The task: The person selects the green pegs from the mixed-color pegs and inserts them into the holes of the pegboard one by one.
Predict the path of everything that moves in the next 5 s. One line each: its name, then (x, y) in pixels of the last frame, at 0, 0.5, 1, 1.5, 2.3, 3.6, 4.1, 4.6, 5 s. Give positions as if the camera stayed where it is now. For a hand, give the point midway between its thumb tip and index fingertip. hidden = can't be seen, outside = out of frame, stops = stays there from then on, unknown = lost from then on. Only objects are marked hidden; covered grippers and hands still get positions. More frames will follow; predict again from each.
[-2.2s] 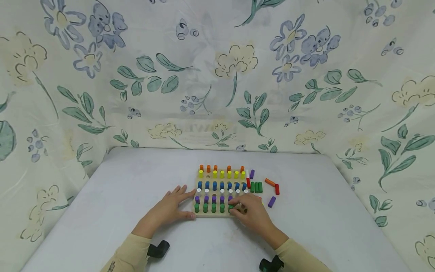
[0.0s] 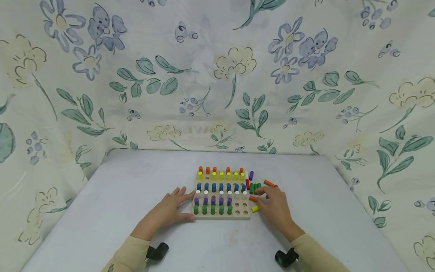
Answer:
right hand: (244, 195) (249, 189) (247, 187) (247, 186) (248, 184) (248, 189) stops

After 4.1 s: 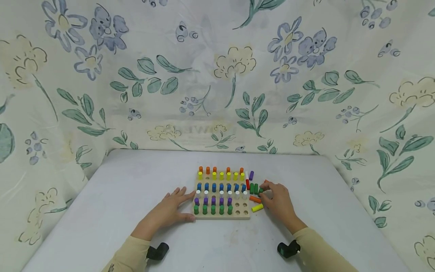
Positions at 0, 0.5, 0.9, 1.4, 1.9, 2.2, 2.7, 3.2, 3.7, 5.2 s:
green peg: (261, 190) (261, 190) (260, 190) (255, 193) (250, 196) (247, 198) (240, 206) (238, 209) stops
right hand: (248, 190) (248, 190) (247, 191) (243, 192) (238, 196) (235, 198) (229, 203) (226, 208) (227, 206) (245, 192)

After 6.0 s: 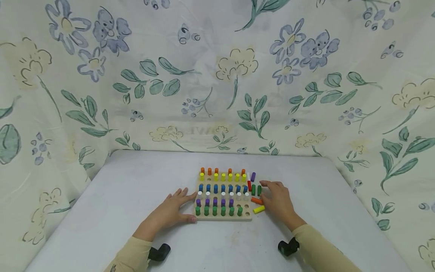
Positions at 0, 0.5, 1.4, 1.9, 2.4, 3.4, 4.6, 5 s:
green peg: (259, 190) (259, 190) (260, 193) (260, 194) (260, 194) (259, 193) (251, 206) (249, 210)
right hand: (248, 188) (247, 187) (248, 186) (247, 188) (247, 191) (246, 192) (238, 202) (236, 206)

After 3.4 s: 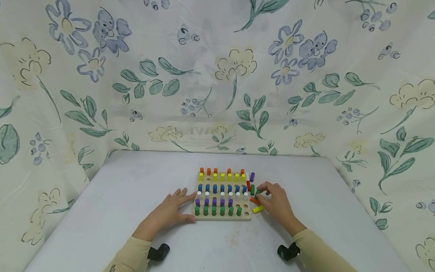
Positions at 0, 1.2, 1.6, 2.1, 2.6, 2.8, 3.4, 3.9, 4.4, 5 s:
green peg: (258, 193) (250, 206) (248, 210) stops
right hand: (245, 192) (237, 202) (235, 206) (234, 208) (238, 202) (241, 198) (244, 193) (243, 189) (242, 187) (239, 188)

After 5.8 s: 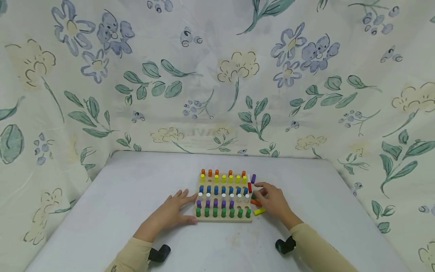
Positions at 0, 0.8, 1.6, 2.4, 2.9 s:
green peg: (256, 193) (255, 193) (254, 192) (250, 199) hidden
right hand: (243, 188) (241, 190) (242, 191) (238, 198) unknown

